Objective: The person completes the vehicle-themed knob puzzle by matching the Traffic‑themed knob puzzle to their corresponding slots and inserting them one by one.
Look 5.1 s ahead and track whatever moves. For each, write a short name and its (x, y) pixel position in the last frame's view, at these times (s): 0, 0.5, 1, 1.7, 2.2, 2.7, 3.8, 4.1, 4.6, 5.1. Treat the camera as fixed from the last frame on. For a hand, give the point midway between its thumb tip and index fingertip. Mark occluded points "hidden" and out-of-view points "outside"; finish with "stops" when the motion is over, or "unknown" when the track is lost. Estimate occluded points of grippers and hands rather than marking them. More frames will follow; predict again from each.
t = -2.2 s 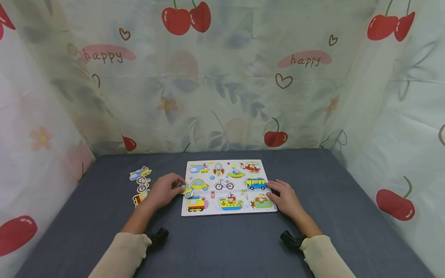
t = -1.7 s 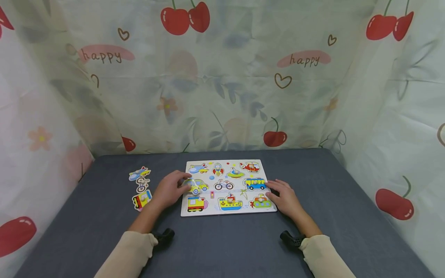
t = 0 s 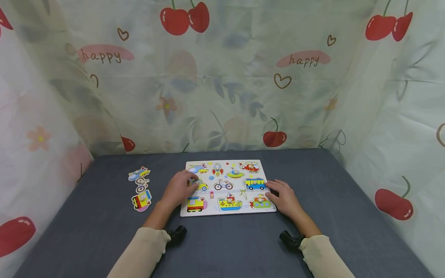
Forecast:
left hand: (199, 181) (199, 184) (199, 184) (188, 180) (173, 180) (160, 181) (145, 179) stops

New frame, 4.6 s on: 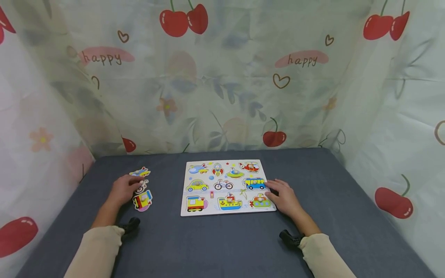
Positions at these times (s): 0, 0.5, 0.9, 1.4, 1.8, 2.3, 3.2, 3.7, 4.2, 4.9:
bicycle puzzle piece: (143, 186) (142, 186) (143, 186) (145, 186) (150, 186) (156, 187) (168, 184) (177, 181) (185, 183) (198, 182)
left hand: (146, 180) (146, 180) (147, 181) (150, 180) (156, 181) (162, 182) (171, 180) (179, 177) (187, 177) (200, 178)

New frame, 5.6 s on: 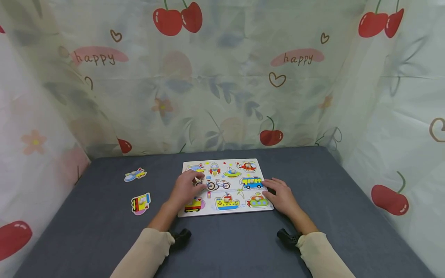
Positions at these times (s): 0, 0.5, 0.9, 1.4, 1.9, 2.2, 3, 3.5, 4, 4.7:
bicycle puzzle piece: (205, 184) (211, 183) (215, 182) (221, 182) stops
left hand: (206, 179) (212, 179) (215, 177) (221, 179) (221, 179) (221, 179) (221, 180) (221, 180) (220, 180) (212, 185)

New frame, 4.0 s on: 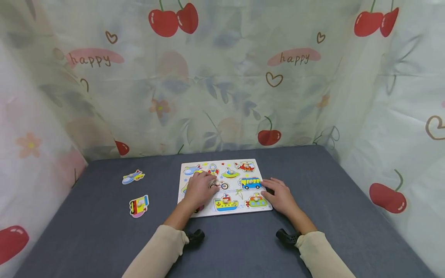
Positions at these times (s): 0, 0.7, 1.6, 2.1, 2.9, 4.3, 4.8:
left hand: (219, 181) (210, 186) (183, 198) (167, 197) (152, 200) (145, 202) (148, 204)

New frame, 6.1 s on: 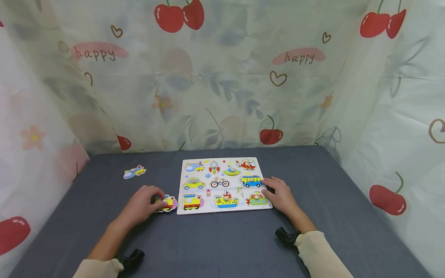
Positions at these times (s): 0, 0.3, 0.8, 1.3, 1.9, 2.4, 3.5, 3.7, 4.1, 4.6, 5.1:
red and yellow train puzzle piece: (165, 204) (172, 205) (181, 205) (189, 203) (193, 202) stops
left hand: (169, 199) (176, 199) (185, 199) (191, 200) (194, 198) (193, 199) (196, 199) (196, 197) (192, 191) (183, 183) (173, 179)

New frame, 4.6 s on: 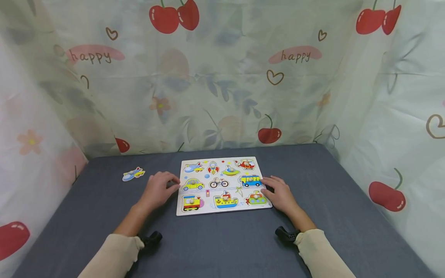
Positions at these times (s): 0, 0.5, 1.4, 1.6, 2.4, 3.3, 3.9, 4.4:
left hand: (182, 184) (172, 180) (154, 173) (151, 172) (137, 173) (140, 176) stops

